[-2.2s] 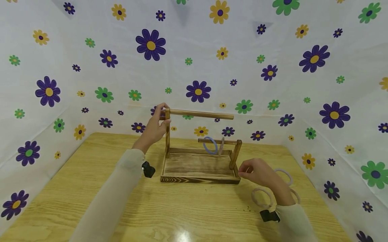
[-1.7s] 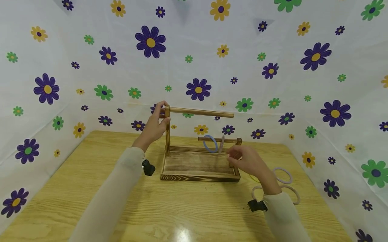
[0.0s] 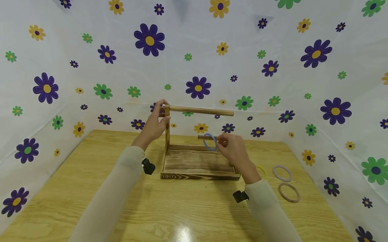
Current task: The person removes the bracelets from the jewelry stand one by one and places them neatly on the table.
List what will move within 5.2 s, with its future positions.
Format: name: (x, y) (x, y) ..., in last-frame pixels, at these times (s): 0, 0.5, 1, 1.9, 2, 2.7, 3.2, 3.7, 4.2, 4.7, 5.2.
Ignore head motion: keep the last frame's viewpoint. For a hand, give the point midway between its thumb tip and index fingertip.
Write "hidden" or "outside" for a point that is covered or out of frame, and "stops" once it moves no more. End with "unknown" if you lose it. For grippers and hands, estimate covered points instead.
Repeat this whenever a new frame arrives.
blue bracelet: (210, 142) (210, 141) (210, 142) (208, 143) (207, 143) (203, 143) (200, 144) (199, 145) (200, 148) (202, 153) (206, 159)
right hand: (217, 143) (215, 142) (214, 143) (212, 141) (212, 141) (209, 140) (206, 141) (206, 142) (206, 144) (209, 149) (212, 153)

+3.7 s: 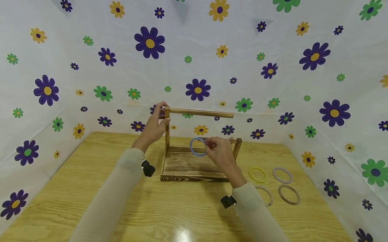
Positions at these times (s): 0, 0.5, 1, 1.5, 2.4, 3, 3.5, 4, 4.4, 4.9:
blue bracelet: (199, 147) (200, 150) (202, 155) (205, 160) (209, 167) (210, 170) (212, 171) (213, 173) (213, 174) (215, 176)
right hand: (206, 143) (206, 145) (209, 151) (212, 155) (216, 161) (216, 164) (217, 164) (219, 167) stops

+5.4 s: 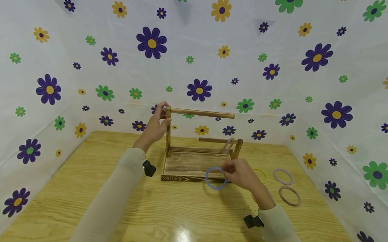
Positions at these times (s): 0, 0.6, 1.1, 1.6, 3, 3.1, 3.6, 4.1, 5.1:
blue bracelet: (216, 178) (218, 181) (220, 182) (225, 185) (231, 194) (232, 194) (233, 195) (235, 196) (237, 197)
right hand: (222, 171) (223, 172) (225, 174) (229, 177) (234, 184) (234, 184) (236, 185) (237, 186) (238, 187)

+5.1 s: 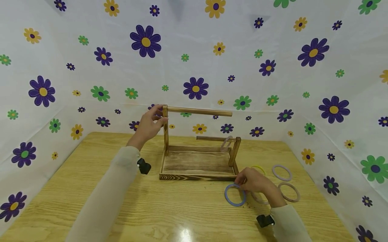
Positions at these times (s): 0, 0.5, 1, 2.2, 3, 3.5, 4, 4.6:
pale pink bracelet: (227, 144) (227, 144) (227, 144) (227, 144) (221, 142) (213, 143) (207, 143) (200, 143)
right hand: (237, 185) (236, 184) (230, 156) (221, 145) (219, 145) (215, 144) (210, 143) (204, 143)

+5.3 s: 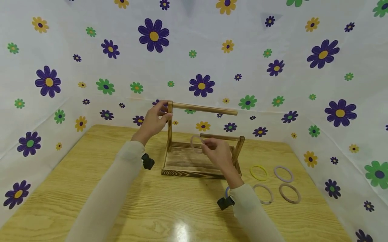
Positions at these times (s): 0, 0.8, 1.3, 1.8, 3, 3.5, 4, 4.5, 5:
pale pink bracelet: (198, 143) (197, 157) (201, 168) (205, 178) (208, 192) (209, 194) stops
right hand: (202, 144) (202, 152) (207, 160) (210, 169) (211, 182) (211, 185) stops

